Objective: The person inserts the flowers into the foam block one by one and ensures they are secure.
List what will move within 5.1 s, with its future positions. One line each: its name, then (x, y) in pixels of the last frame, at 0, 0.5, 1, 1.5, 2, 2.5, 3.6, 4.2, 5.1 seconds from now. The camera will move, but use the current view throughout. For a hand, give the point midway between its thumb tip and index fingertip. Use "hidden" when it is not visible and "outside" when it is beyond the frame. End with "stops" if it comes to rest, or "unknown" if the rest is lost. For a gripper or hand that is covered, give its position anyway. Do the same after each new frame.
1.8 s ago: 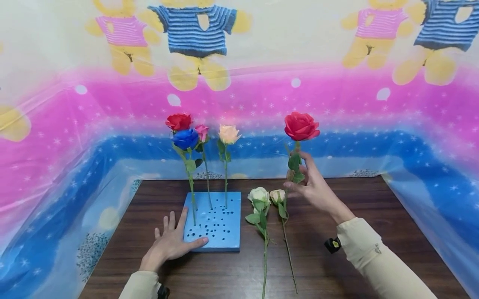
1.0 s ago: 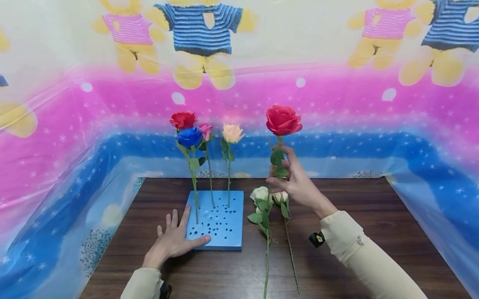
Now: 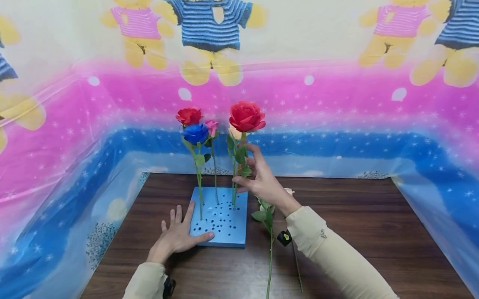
large red rose: (242, 151) (231, 154) (225, 162) (222, 169) (221, 171) stops
right hand: (231, 161) (221, 163) (217, 169) (214, 175) (214, 178) (214, 182) (223, 181) (245, 170) (291, 173)

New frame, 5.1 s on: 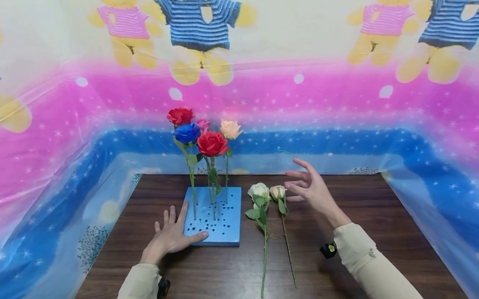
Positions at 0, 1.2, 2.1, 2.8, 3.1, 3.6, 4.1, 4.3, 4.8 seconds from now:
peach rose: (284, 223) (284, 223) (285, 225) (289, 224) (292, 218) (294, 206) (282, 179) (271, 169) (247, 164)
right hand: (283, 171) (284, 205) (276, 225) (278, 224) (283, 217) (281, 205) (270, 186) (259, 180) (237, 172)

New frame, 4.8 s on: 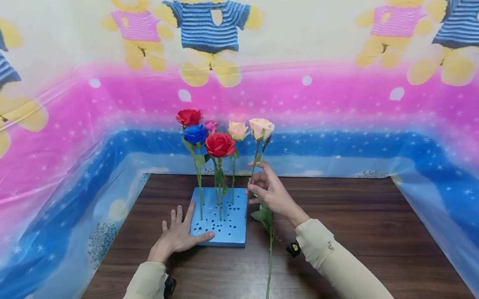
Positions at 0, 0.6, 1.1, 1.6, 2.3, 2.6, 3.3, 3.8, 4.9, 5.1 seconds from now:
peach rose: (254, 164) (238, 169) stops
right hand: (244, 173) (229, 177) (227, 181) (227, 184) (229, 185) (232, 183) (255, 177) (273, 180) (275, 208) (274, 210)

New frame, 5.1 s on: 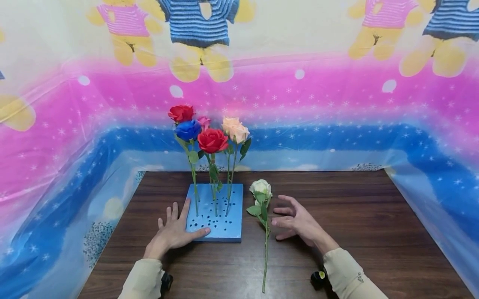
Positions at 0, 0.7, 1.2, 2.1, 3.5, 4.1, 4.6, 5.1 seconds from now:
white rose: (266, 224) (266, 224) (266, 225) (268, 224) (276, 192) (278, 175) (260, 164) (225, 160)
right hand: (269, 205) (262, 213) (259, 217) (259, 219) (269, 183) (269, 168) (251, 162) (216, 166)

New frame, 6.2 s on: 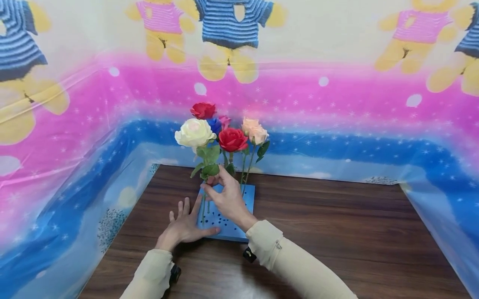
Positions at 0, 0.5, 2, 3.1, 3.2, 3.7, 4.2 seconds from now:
right hand: (199, 177) (199, 178) (200, 187) (230, 183) (238, 182) (290, 200) (335, 216)

